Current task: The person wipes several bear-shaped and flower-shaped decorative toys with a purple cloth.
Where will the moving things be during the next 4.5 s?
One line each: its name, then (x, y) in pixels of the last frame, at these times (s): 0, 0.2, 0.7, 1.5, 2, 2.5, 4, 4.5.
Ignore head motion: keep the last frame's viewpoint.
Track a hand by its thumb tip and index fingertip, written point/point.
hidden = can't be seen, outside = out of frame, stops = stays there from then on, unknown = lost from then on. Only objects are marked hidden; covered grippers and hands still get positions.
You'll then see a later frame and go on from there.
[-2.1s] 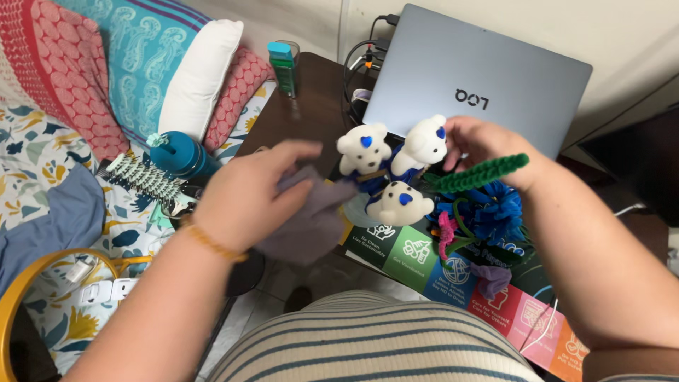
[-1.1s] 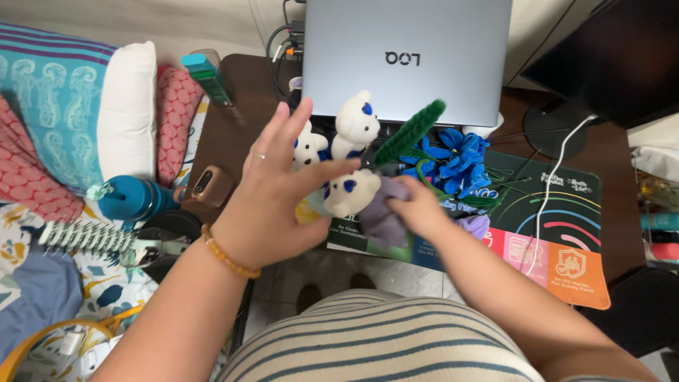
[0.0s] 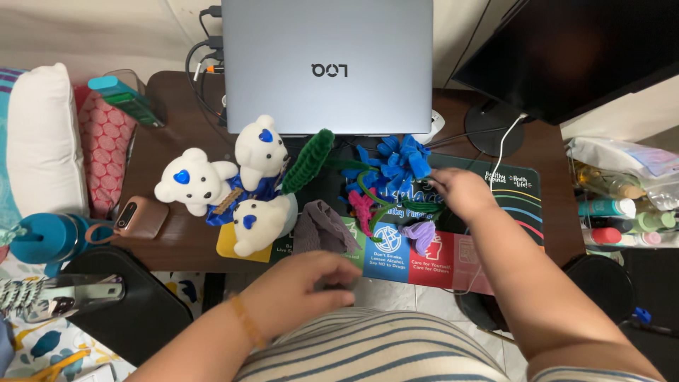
purple cloth: (321, 228) (321, 228) (321, 228) (321, 228) (321, 228) (321, 228) (321, 228) (460, 233)
blue pipe-cleaner flower with pink center and ribbons: (405, 159) (409, 158) (419, 152) (396, 139) (444, 174) (473, 156) (385, 233) (383, 227)
pink pipe-cleaner flower: (363, 209) (363, 209) (353, 201) (340, 183) (349, 157) (362, 171) (352, 156) (352, 156)
left hand: (348, 303)/(353, 279) (364, 273)/(368, 257) (399, 221)/(380, 200) (402, 176)/(398, 168) (394, 211)/(402, 190) (374, 202)/(363, 184) (367, 264)/(376, 250) (360, 254)/(370, 228)
right hand: (428, 182)/(428, 173) (437, 189)/(434, 176) (446, 180)/(441, 170) (413, 197)/(401, 190) (425, 202)/(415, 183) (444, 177)/(434, 167) (377, 236)/(362, 221) (454, 227)/(456, 188)

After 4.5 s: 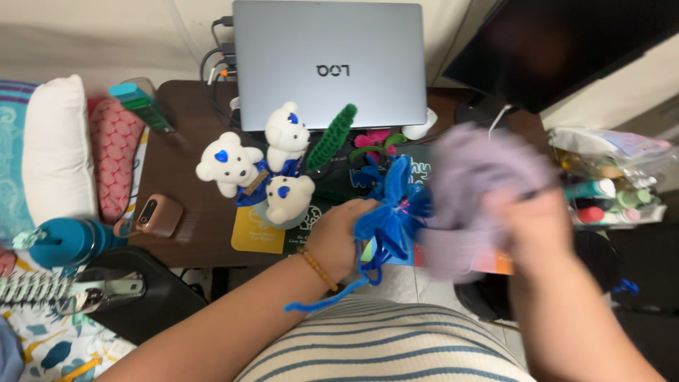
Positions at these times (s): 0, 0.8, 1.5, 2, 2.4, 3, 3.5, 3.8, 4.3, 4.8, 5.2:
purple cloth: (480, 193) (444, 211) (551, 202) (436, 211) (423, 216) (453, 234) (442, 216) (432, 222) (379, 220) (325, 218) (325, 218)
blue pipe-cleaner flower with pink center and ribbons: (398, 209) (390, 196) (415, 223) (401, 249) (383, 186) (384, 163) (394, 153) (443, 154) (435, 173) (399, 273) (366, 253)
left hand: (378, 236)/(386, 211) (373, 195)/(388, 197) (392, 228)/(402, 217) (386, 259)/(401, 239) (382, 210)/(398, 195) (365, 172)/(379, 174) (396, 189)/(409, 180) (414, 201)/(437, 183) (399, 227)/(420, 210) (354, 291)/(371, 265) (326, 283)/(326, 236)
right hand: (466, 203)/(465, 169) (457, 244)/(437, 215) (544, 249)/(535, 209) (453, 233)/(445, 213) (456, 221)/(435, 177) (477, 253)/(437, 217) (437, 241)/(432, 210) (399, 235)/(405, 203) (389, 230)/(401, 196) (418, 268)/(381, 221) (378, 249)/(369, 208)

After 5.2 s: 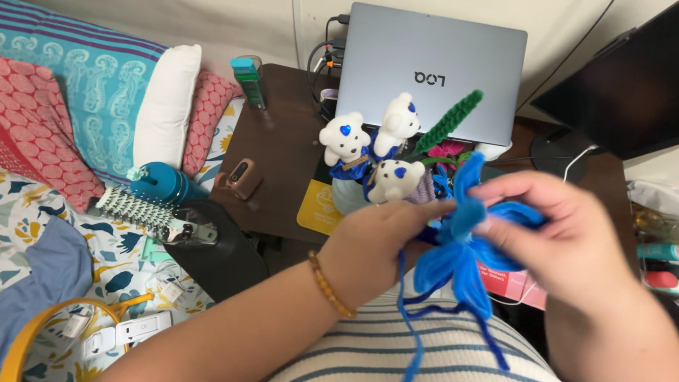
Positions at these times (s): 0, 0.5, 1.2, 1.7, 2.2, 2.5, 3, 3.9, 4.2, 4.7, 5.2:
blue pipe-cleaner flower with pink center and ribbons: (472, 231) (340, 158) (337, 163) (362, 172) (356, 173) (360, 173) (358, 176) stops
pink pipe-cleaner flower: (448, 151) (448, 151) (448, 151) (448, 151) (448, 151) (448, 151) (448, 151) (448, 151) (469, 163) (493, 195) (428, 205)
bouquet of white toy bears: (380, 146) (380, 146) (386, 131) stops
left hand: (433, 248)/(453, 204) (327, 185)/(339, 169) (343, 166)/(350, 163) (355, 177)/(358, 167) (349, 196)/(351, 172) (369, 188)/(359, 177) (365, 197)/(351, 178) (437, 268)/(435, 253) (439, 260)/(441, 246) (494, 241)/(504, 165) (420, 238)/(423, 216)
right hand: (477, 233)/(476, 195) (434, 129)/(409, 110) (409, 182)/(393, 158) (410, 185)/(389, 162) (401, 185)/(385, 159) (396, 183)/(384, 155) (410, 188)/(422, 136) (464, 197)/(467, 188) (504, 207)/(503, 201) (513, 248)/(500, 241) (432, 237)/(423, 226)

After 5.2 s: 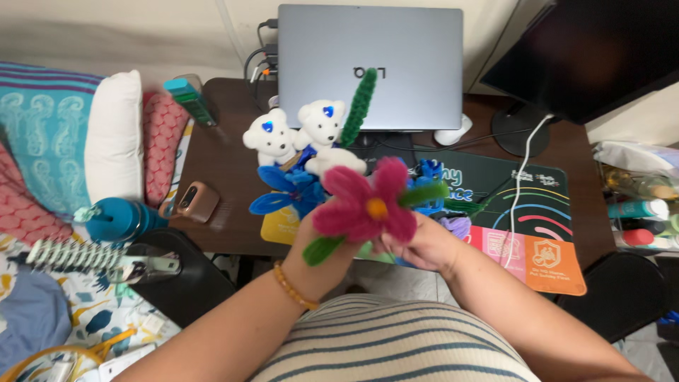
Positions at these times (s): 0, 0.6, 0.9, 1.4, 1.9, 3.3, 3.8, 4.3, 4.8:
purple cloth: hidden hidden (467, 160) (422, 237) (429, 227) (407, 247) (404, 251) (393, 240) (383, 229)
pink pipe-cleaner flower: (373, 207) (353, 238) (363, 239) (410, 287) (408, 270) (372, 164) (313, 140) (327, 198) (416, 235)
left hand: (374, 240)/(372, 217) (348, 250)/(350, 233) (354, 243)/(360, 228) (406, 276)/(420, 256) (403, 254)/(420, 238) (374, 201)/(381, 187) (337, 181)/(347, 164) (326, 214)/(326, 195) (388, 240)/(386, 220)
right hand: (391, 235)/(382, 225) (357, 220)/(356, 206) (481, 183)/(484, 173) (464, 251)/(433, 234) (448, 232)/(426, 219) (442, 291)/(422, 263) (388, 249)/(386, 219) (369, 231)/(361, 203) (433, 260)/(402, 204)

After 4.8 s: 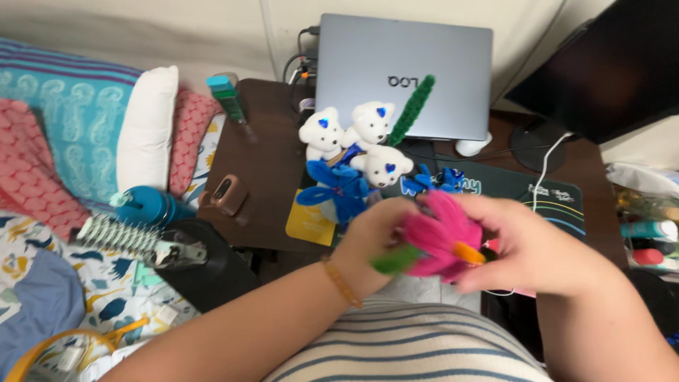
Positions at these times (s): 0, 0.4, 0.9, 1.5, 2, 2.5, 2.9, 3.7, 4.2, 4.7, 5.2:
pink pipe-cleaner flower: (446, 239) (599, 152) (450, 66) outside (320, 87) (324, 97) (324, 96) (318, 103) stops
bouquet of white toy bears: (360, 141) (347, 147) (351, 147) (339, 144) (340, 147) (343, 151) (357, 150) (360, 149) (357, 147) stops
left hand: (416, 243)/(415, 224) (374, 180)/(355, 153) (331, 149)/(309, 123) (322, 153)/(301, 121) (315, 139)/(303, 113) (318, 144)/(309, 131) (301, 156)/(314, 144) (325, 151)/(334, 140) (325, 159)/(330, 147) (320, 199)/(304, 177) (280, 164)/(284, 153)
right hand: (466, 263)/(434, 208) (510, 212)/(488, 170) unknown

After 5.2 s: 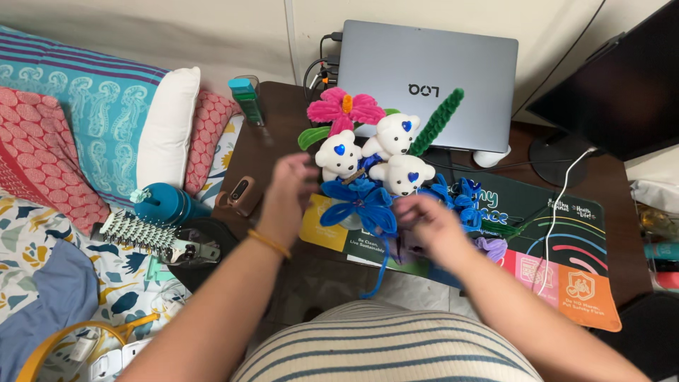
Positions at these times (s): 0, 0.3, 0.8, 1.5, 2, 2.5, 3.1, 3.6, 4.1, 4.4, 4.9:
purple cloth: (423, 231) (423, 231) (423, 231) (423, 231) (423, 231) (423, 231) (423, 231) (407, 223) (469, 225) (493, 187) (515, 166)
blue pipe-cleaner flower with gold center: (466, 199) (466, 199) (466, 199) (467, 202) (482, 158) (477, 210) (426, 215) (368, 224) (409, 249) (443, 265) (462, 223)
left hand: (304, 168)/(307, 157) (338, 118)/(309, 96) (339, 198)/(327, 165) (431, 282)/(435, 260) (444, 274)/(451, 258) (473, 263)/(443, 210) (439, 256)/(437, 242) (390, 246)/(390, 223) (396, 249)/(406, 237) (423, 244)/(437, 226) (441, 227)/(452, 213)
right hand: (412, 225)/(403, 203) (468, 148)/(452, 130) (490, 226)/(484, 212) (477, 220)/(475, 203) (511, 197)/(513, 185) (466, 268)/(450, 249) (444, 268)/(439, 262) (412, 253)/(408, 216) (484, 228)/(486, 213) (505, 259)/(500, 243) (539, 254)/(525, 229)

